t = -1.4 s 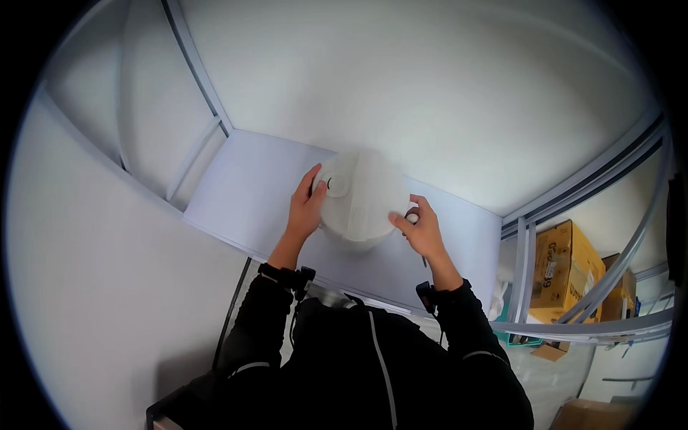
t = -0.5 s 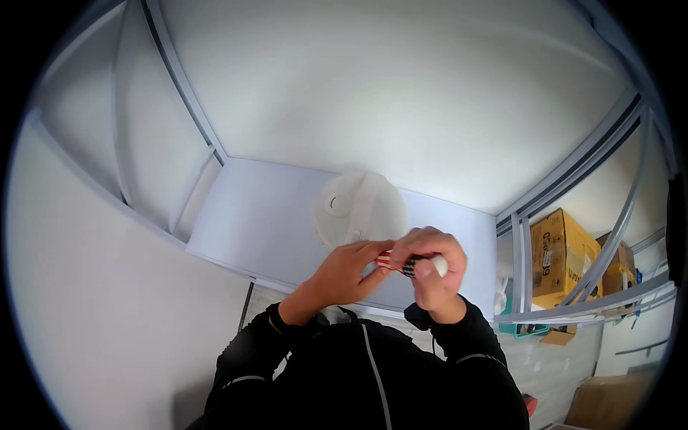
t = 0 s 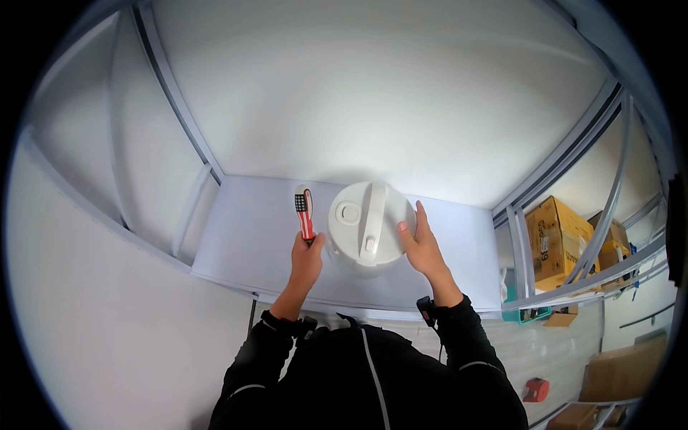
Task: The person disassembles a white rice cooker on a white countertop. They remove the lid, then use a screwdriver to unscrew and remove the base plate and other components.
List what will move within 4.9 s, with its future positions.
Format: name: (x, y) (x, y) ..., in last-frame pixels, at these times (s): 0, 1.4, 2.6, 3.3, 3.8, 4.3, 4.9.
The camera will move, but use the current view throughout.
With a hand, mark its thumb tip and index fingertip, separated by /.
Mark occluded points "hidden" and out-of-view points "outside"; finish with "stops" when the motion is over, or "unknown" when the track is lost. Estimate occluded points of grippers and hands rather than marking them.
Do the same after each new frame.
round white cooker lid: (371, 221) (373, 237) (414, 207) (438, 201) stops
flag-patterned screwdriver: (306, 223) (319, 221) (327, 213) (346, 222) (367, 249) (399, 239) (386, 237)
left hand: (320, 234)/(317, 239) (340, 243)/(322, 224) (351, 236)/(338, 216) (364, 240)/(353, 231) (374, 261)/(359, 249) (363, 266)/(353, 216) (362, 271)/(353, 219)
right hand: (400, 223)/(417, 206) (341, 236)/(358, 233) (431, 177)/(418, 195) (476, 174)/(448, 175) (426, 268)/(446, 227) (389, 246)/(406, 219) (378, 241)/(395, 222)

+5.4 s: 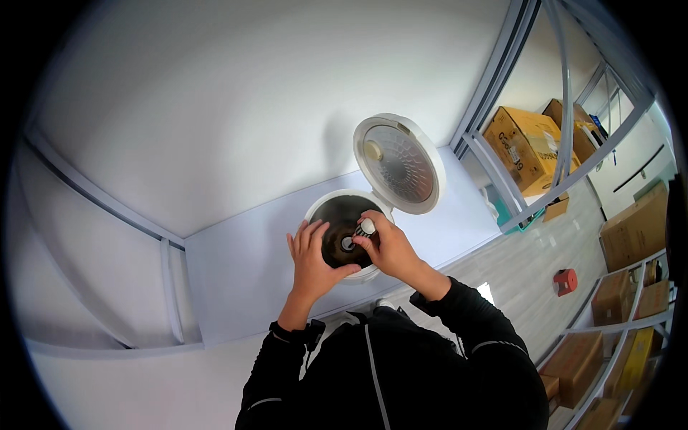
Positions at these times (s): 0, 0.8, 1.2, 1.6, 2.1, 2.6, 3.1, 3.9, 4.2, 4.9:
round white cooker lid: (399, 163) (399, 163) (393, 167) (346, 216) (348, 227) (350, 227) (350, 227) (353, 226) (346, 218) (405, 229)
flag-patterned screwdriver: (363, 231) (480, 201) (447, 200) (392, 221) (375, 240) (376, 240) (370, 241) (418, 227) (420, 227) (474, 219)
small cream steam valve cap: (373, 150) (373, 150) (368, 154) hidden hidden hidden hidden hidden hidden (433, 240)
left hand: (357, 269)/(326, 225) (356, 262)/(330, 224) (351, 257)/(328, 223) (325, 248)/(300, 215) (320, 253)/(292, 227) (321, 255)/(300, 229) (327, 257)/(305, 231) (346, 235)/(329, 222) (332, 231)/(316, 219) (382, 226)/(403, 216)
right hand: (357, 240)/(364, 214) (462, 184)/(474, 177) (419, 200)/(440, 189) (379, 259)/(380, 256) (377, 276)/(373, 275) (382, 278)/(371, 273) (380, 276)/(370, 275) (409, 258)/(407, 250) (408, 259)/(408, 250) (452, 239)/(467, 220)

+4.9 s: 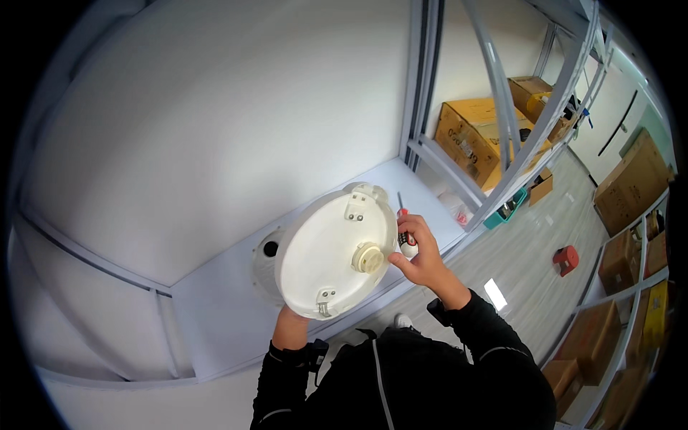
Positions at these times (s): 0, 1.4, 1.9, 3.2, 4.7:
round white cooker lid: (335, 253) (383, 238) stops
flag-patterned screwdriver: (405, 228) (418, 227) (438, 232) (426, 231) (458, 243)
small cream steam valve cap: (368, 258) (436, 202) (430, 214) hidden (456, 182)
left hand: (314, 254)/(337, 240) (370, 256)/(364, 255) (373, 270)/(365, 265) (383, 256)/(375, 238) (403, 256)/(390, 235)
right hand: (386, 253)/(398, 231) (414, 236)/(414, 227) (402, 247)/(406, 236) (418, 238)/(418, 226) (432, 248)/(430, 247)

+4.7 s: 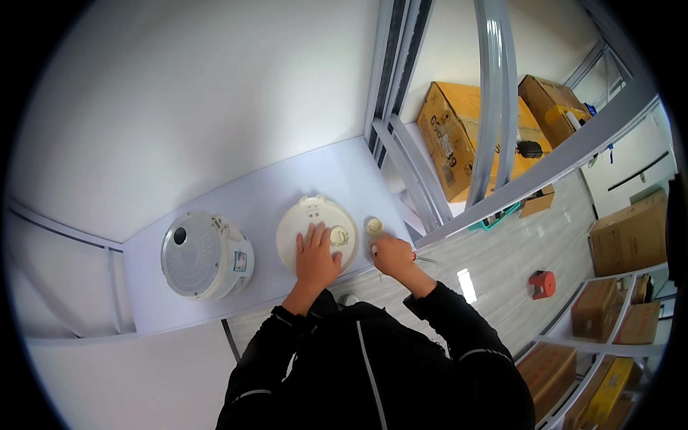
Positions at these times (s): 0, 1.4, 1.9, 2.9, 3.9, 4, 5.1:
flag-patterned screwdriver: (409, 255) (365, 224) (356, 230) (350, 229) (345, 236) stops
left hand: (337, 256)/(328, 230) (337, 258)/(334, 244) (342, 258)/(336, 238) stops
right hand: (376, 253)/(375, 250) (362, 235)/(371, 209) (353, 239)/(360, 217) (358, 234)/(352, 208) (343, 233)/(347, 221) (343, 233)/(347, 221) (348, 234)/(354, 220)

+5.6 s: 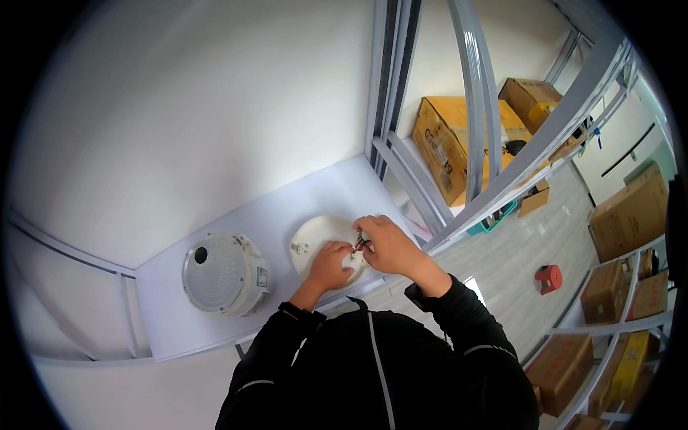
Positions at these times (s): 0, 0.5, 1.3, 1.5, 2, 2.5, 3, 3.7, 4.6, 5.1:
flag-patterned screwdriver: (360, 244) (362, 243) (359, 242) (360, 242) (359, 242) (362, 245) (362, 244) (400, 222) (406, 236) (371, 246)
left hand: (349, 270)/(353, 252) (351, 266)/(351, 253) (351, 255)/(348, 256) (351, 257)/(348, 257) (348, 262)/(346, 259) (348, 260)/(347, 257) (349, 258)/(347, 256) (354, 244)/(353, 242) (359, 248)/(361, 240) (345, 267)/(347, 259)
right hand: (359, 243)/(360, 228) (360, 245)/(364, 227) (355, 247)/(358, 225) (358, 246)/(357, 223) (350, 250)/(361, 230) (359, 249)/(362, 231) (363, 247)/(362, 232) (405, 230)/(409, 210) (407, 246)/(413, 224) (372, 253)/(373, 234)

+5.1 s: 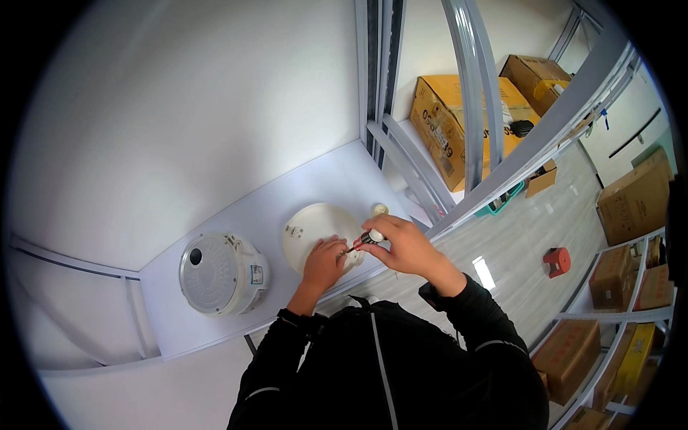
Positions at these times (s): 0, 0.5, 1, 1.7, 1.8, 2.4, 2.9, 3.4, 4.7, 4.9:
flag-patterned screwdriver: (364, 240) (366, 239) (362, 245) (361, 246) (360, 247) (356, 249) (356, 248) (352, 247) (382, 219) (387, 217)
left hand: (344, 258)/(345, 250) (345, 256)/(345, 249) (345, 255)/(344, 250) (345, 256)/(345, 250) (345, 255)/(344, 250) (345, 255)/(346, 246) (347, 255)/(348, 246) (346, 255)/(348, 246) (357, 232)/(353, 229) (368, 230)/(366, 226)
right hand: (366, 248)/(366, 227) (366, 245)/(370, 225) (372, 248)/(365, 233) (358, 251)/(367, 234) (358, 251)/(363, 233) (356, 253)/(358, 234) (355, 250)/(358, 233) (350, 250)/(352, 233) (387, 229)/(392, 211) (394, 229)/(400, 210)

